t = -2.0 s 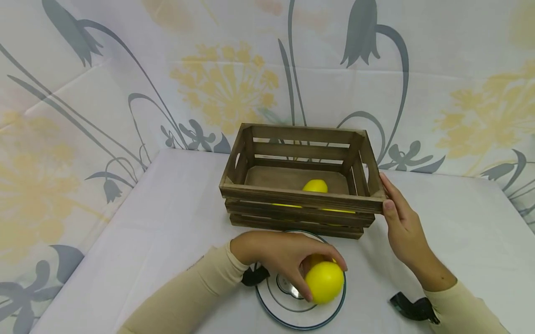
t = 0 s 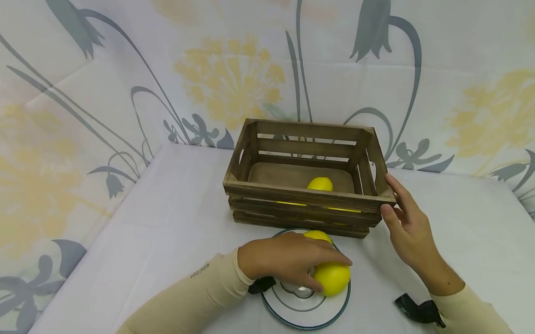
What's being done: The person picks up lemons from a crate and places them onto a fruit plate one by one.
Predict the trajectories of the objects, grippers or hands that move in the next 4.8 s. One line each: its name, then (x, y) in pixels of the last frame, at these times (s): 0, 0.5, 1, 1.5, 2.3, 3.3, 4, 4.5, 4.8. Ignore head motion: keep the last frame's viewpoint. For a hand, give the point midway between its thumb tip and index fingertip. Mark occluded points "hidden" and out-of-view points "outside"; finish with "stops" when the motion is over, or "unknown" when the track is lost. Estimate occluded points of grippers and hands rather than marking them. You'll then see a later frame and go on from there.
left hand: (338, 279) (344, 258) (340, 232) (325, 205) (296, 179) (300, 179) (299, 181) stops

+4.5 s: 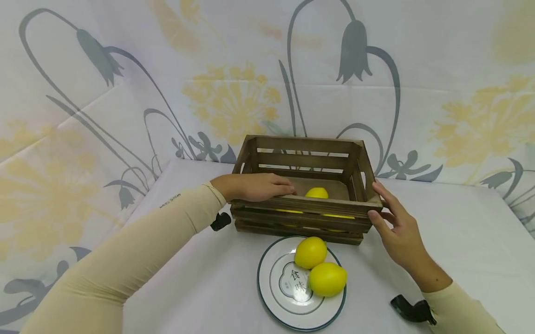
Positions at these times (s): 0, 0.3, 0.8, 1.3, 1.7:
left hand: (297, 190) (297, 191) (299, 187) (304, 176) (313, 171)

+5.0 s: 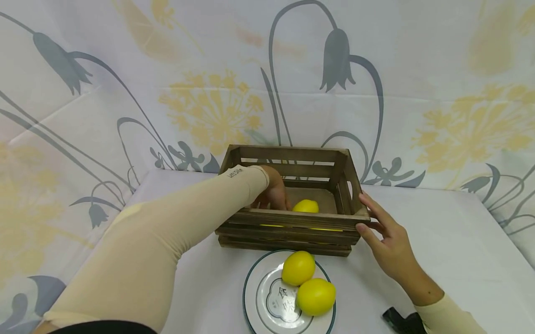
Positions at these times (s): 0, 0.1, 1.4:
yellow lemon: (273, 225) (273, 224) (288, 198)
left hand: (291, 221) (290, 222) (302, 193)

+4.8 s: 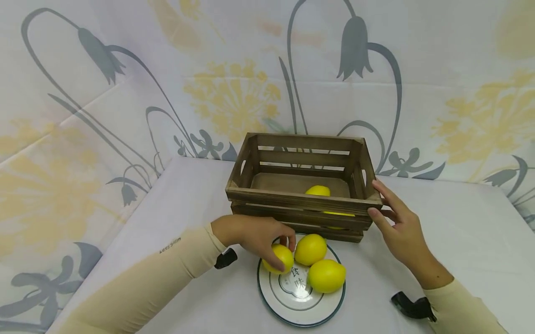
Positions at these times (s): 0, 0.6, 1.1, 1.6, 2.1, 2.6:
yellow lemon: (278, 259) (282, 260) (286, 276) (287, 285) stops
left hand: (290, 262) (292, 264) (297, 257) (320, 224) (337, 185) (355, 154)

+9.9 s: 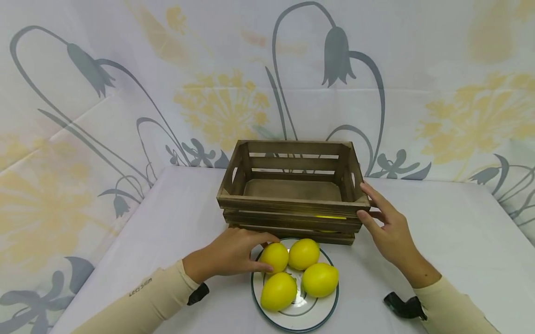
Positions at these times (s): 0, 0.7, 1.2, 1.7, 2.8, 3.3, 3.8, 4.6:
left hand: (280, 256) (283, 247) (308, 222) (336, 198) (336, 174) (337, 194) (332, 204) (330, 215)

